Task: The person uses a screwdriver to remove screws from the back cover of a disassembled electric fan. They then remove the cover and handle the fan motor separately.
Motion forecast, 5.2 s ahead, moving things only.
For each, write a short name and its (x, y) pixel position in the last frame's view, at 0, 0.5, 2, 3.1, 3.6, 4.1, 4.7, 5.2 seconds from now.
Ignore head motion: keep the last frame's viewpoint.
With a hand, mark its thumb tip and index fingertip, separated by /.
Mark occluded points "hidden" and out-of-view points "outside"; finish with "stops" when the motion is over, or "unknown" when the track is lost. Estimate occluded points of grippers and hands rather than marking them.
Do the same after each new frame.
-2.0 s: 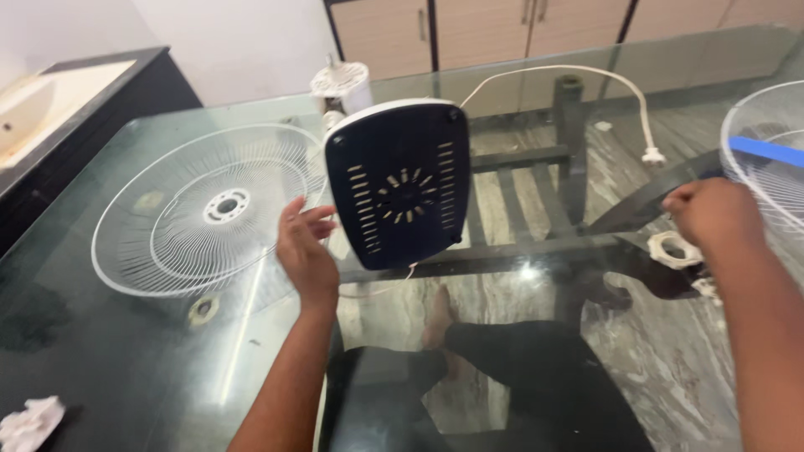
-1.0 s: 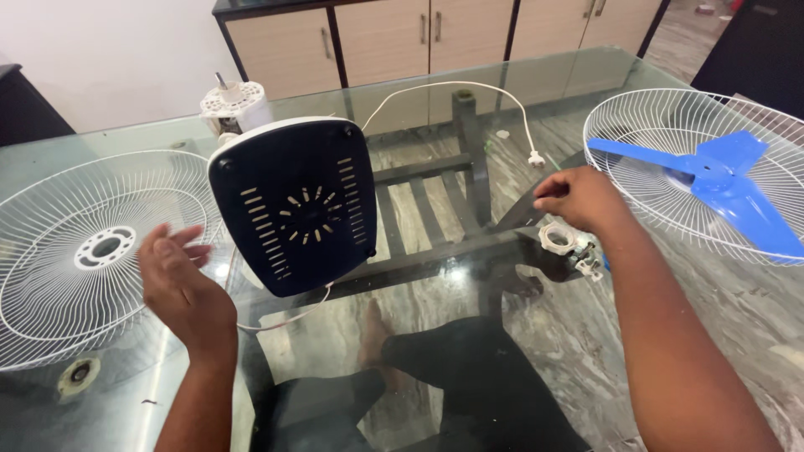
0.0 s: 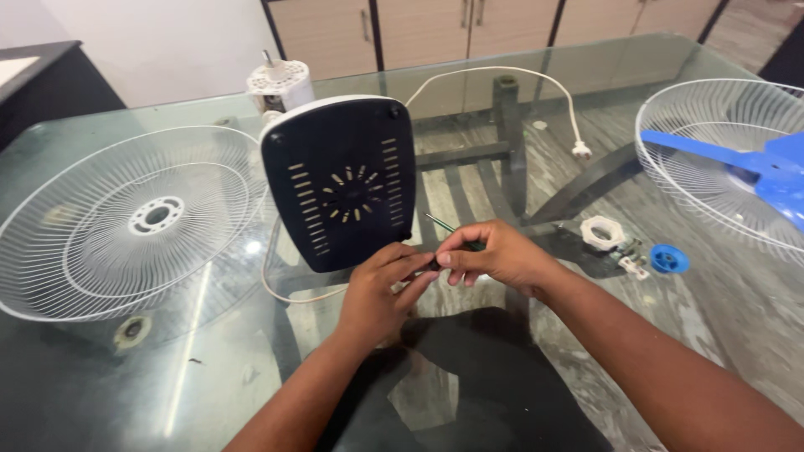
green-handled screwdriver: (454, 231) (588, 185) (436, 234) (440, 238) (442, 246) (451, 245) (445, 243) (442, 246)
small black rubber foot with screw: (435, 264) (404, 254) (419, 277) (415, 283) (414, 284) (416, 279) stops
left hand: (436, 277)/(431, 257) (408, 265)/(405, 250) (416, 286)/(424, 270) (420, 294)/(412, 279) (421, 293)/(416, 276) (420, 292)/(417, 273) (421, 288)/(418, 268) (275, 220)/(263, 229)
right hand: (447, 258)/(445, 260) (586, 224)/(579, 214) (427, 285)/(423, 273) (424, 282)/(424, 275) (420, 285)/(423, 277) (428, 276)/(422, 270) (424, 278)/(421, 275) (425, 285)/(420, 270)

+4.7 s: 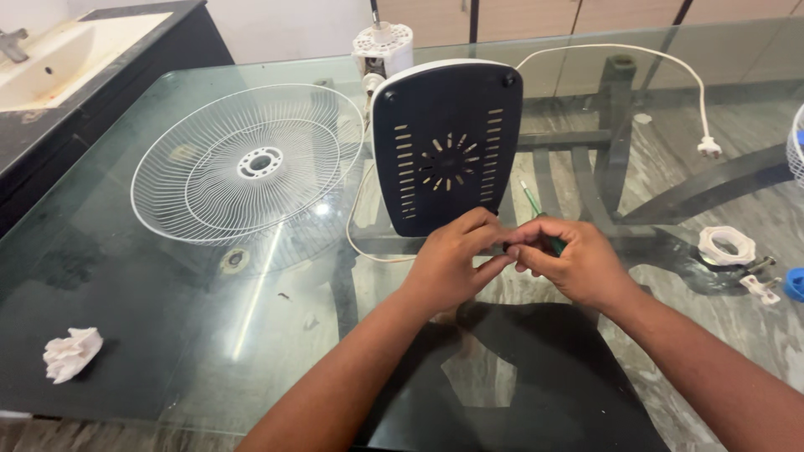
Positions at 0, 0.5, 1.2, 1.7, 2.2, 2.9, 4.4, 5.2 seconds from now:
black and white vented fan base: (446, 148) (446, 148) (454, 137) (463, 129) (474, 134) (485, 142) (491, 143) (483, 135)
green-handled screwdriver: (541, 217) (538, 220) (508, 221) (482, 199) (474, 209) stops
small black rubber foot with screw: (506, 247) (507, 250) (475, 251) (439, 227) (437, 236) (434, 236) stops
left hand: (515, 257)/(515, 237) (374, 173)/(360, 180) (412, 195)/(417, 200) (422, 199)/(427, 209) (430, 201)/(436, 206) (437, 205)/(443, 205) (438, 206)/(441, 200) (431, 192)/(444, 217)
right hand: (514, 250)/(510, 247) (514, 257)/(510, 242) (480, 260)/(475, 242) (446, 236)/(445, 221) (442, 244)/(441, 229) (440, 245)/(443, 230) (437, 246)/(444, 235) (442, 241)/(436, 223)

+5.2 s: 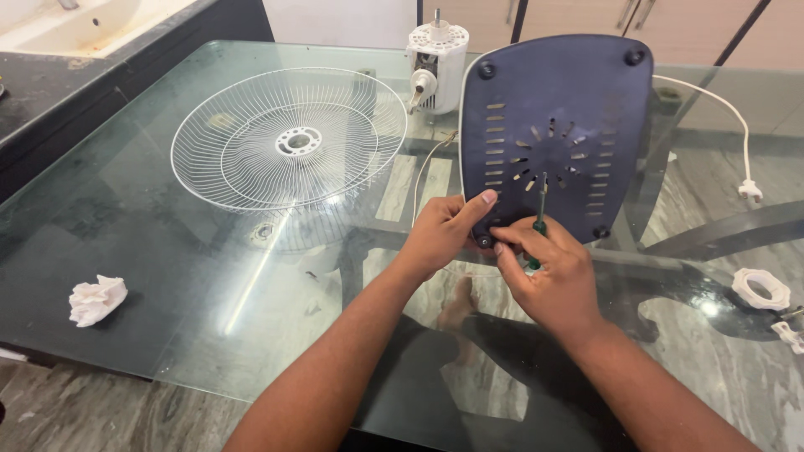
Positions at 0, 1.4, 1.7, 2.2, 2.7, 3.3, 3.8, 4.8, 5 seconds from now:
black and white vented fan base: (554, 142) (515, 134) (571, 166) (571, 178) (559, 176) stops
green-handled screwdriver: (540, 220) (565, 207) (575, 197) (576, 215) (587, 211) (574, 211) stops
small black rubber foot with screw: (485, 240) (512, 225) (518, 219) (513, 231) (525, 225) (513, 226) (516, 217) (512, 224) (513, 223)
left hand: (486, 195)/(494, 223) (467, 182)/(482, 192) (489, 198)/(476, 209) (492, 205)/(469, 173) (520, 226)/(526, 214) (504, 221)/(512, 220) (505, 217)/(510, 209) (511, 235)/(513, 210) (513, 235)/(517, 210)
right hand: (498, 247)/(495, 228) (518, 233)/(515, 215) (528, 230)/(522, 211) (514, 243)/(523, 228) (518, 235)/(532, 226) stops

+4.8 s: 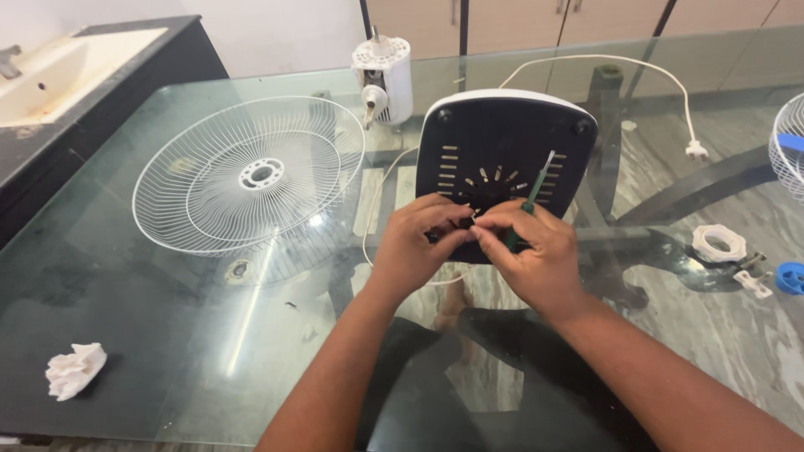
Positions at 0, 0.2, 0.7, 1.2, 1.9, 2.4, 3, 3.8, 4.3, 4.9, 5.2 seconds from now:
green-handled screwdriver: (529, 203) (526, 203) (519, 201) (516, 205) (514, 209) (507, 207) (528, 196) (520, 202) stops
left hand: (470, 235)/(469, 210) (472, 235)/(472, 211) (466, 233)/(471, 210) (464, 234)/(468, 211) (464, 236)/(468, 218) (469, 240)/(470, 226) (469, 235)/(473, 214) (450, 228)/(470, 212) (459, 227)/(466, 211) stops

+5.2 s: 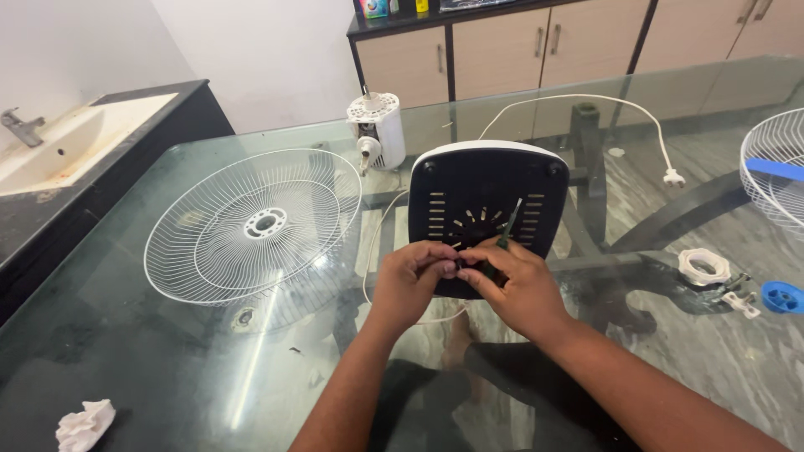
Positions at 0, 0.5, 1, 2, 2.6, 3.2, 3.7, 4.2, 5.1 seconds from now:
black and white vented fan base: (487, 215) (487, 215) (487, 215) (487, 215) (487, 215) (493, 216) (480, 197) (484, 201) (477, 194)
green-handled screwdriver: (505, 236) (506, 238) (507, 238) (498, 242) (500, 241) (477, 260) (481, 256) (480, 260) (491, 253)
small black rubber foot with screw: (459, 264) (461, 267) (461, 264) (461, 275) (461, 274) (442, 286) (439, 282) (441, 286) (446, 283)
left hand: (449, 265)/(454, 256) (454, 267)/(462, 256) (451, 268)/(454, 248) (454, 271)/(458, 268) (442, 262)/(442, 261) (437, 251)/(431, 264) (437, 240)/(427, 259) (444, 244)/(428, 259) (440, 246)/(435, 261)
right hand: (463, 276)/(465, 254) (460, 276)/(473, 263) (463, 271)/(468, 257) (466, 281)/(460, 271) (465, 282)/(467, 267) (445, 294)/(444, 277) (445, 291)/(446, 276) (446, 292)/(448, 277) (452, 283)/(462, 278)

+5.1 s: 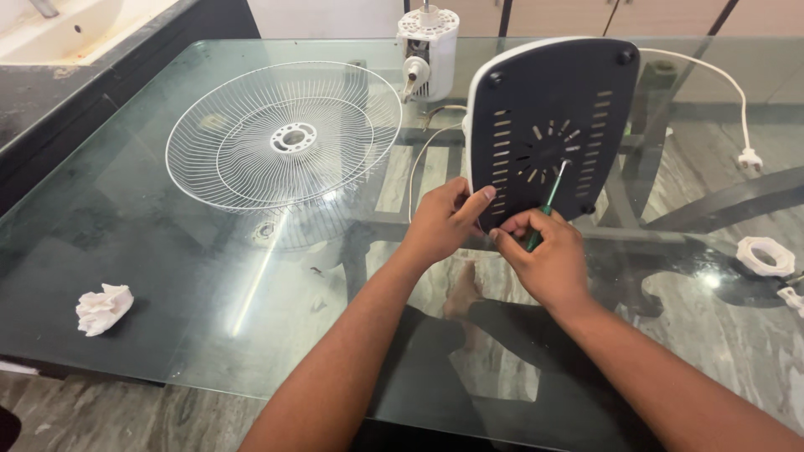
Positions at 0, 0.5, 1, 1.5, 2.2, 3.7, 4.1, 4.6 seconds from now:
black and white vented fan base: (550, 136) (503, 107) (462, 100) (462, 95) (459, 97) (466, 103) stops
green-handled screwdriver: (546, 207) (550, 206) (565, 182) (539, 216) (532, 227) (522, 227) (518, 220) (520, 227)
small black rubber foot with screw: (489, 234) (498, 222) (484, 207) (485, 203) (482, 206) stops
left hand: (489, 192)/(479, 208) (490, 219)/(495, 204) (476, 194)/(488, 180) (479, 195)/(484, 186) (478, 193)/(481, 183) (479, 196)/(479, 182) (477, 196)/(478, 184) (477, 195)/(475, 188)
right hand: (496, 234)/(507, 230) (500, 233)/(506, 222) (550, 215)/(553, 160) (533, 220)/(541, 203) (521, 232)/(530, 217) (519, 235)/(536, 228) (518, 237)/(529, 219) (518, 236)/(531, 219)

